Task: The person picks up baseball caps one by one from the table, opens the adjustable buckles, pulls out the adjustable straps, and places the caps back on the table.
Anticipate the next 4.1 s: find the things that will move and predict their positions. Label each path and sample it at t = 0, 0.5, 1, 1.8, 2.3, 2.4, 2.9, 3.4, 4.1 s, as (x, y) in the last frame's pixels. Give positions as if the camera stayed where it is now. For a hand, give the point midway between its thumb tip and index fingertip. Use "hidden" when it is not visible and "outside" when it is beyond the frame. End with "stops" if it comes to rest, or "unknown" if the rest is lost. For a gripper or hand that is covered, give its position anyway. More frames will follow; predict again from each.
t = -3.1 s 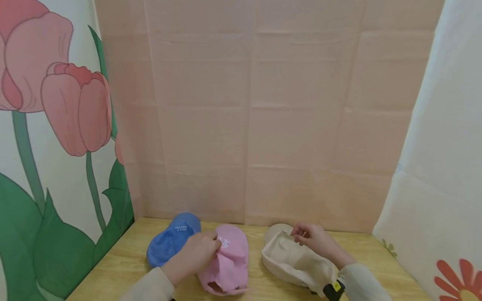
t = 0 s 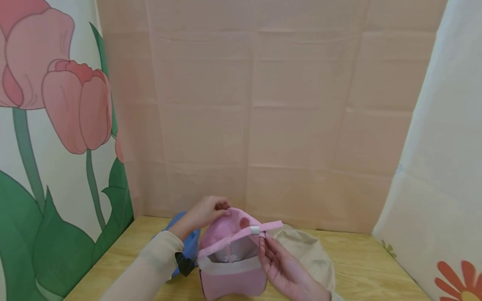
pink baseball cap: (233, 255) (232, 256) (234, 259) (238, 259) (239, 259) (239, 259) (241, 262) (242, 262) (242, 257)
left hand: (245, 212) (241, 209) (259, 215) (267, 228) (268, 229) (268, 229) (263, 231) (262, 236) (251, 224)

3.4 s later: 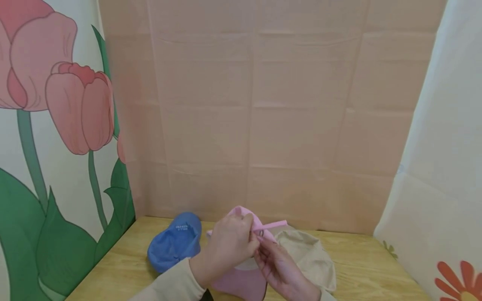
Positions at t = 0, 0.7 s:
left hand: (262, 236) (251, 224)

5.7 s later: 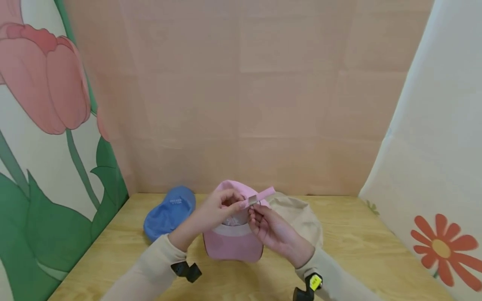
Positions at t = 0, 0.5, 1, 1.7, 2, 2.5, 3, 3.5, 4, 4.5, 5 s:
left hand: (258, 206) (258, 207) (254, 207) (252, 209) (252, 210) (256, 208) (258, 206) (253, 208) (247, 210) (239, 210) unknown

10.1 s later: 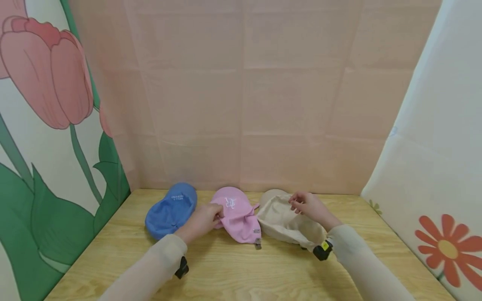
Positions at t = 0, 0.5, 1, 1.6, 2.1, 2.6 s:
blue baseball cap: (171, 211) (171, 211) (175, 212) (174, 213) (175, 199) hidden
left hand: (233, 219) (223, 216) (185, 225) (180, 234) (179, 191) unknown

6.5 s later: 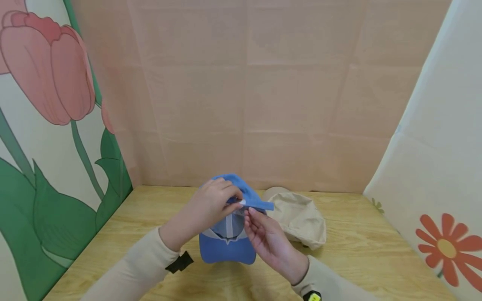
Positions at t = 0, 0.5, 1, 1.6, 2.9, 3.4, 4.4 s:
left hand: (254, 203) (255, 203) (255, 204) (254, 206) (255, 205) (253, 201) (249, 194)

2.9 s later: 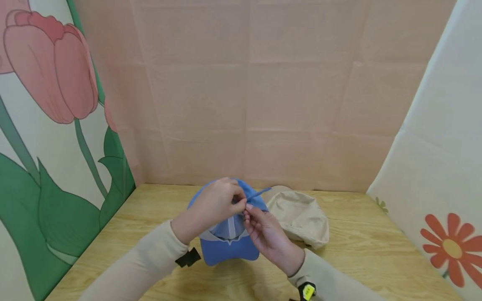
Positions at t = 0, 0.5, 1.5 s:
left hand: (257, 203) (255, 199) (251, 193)

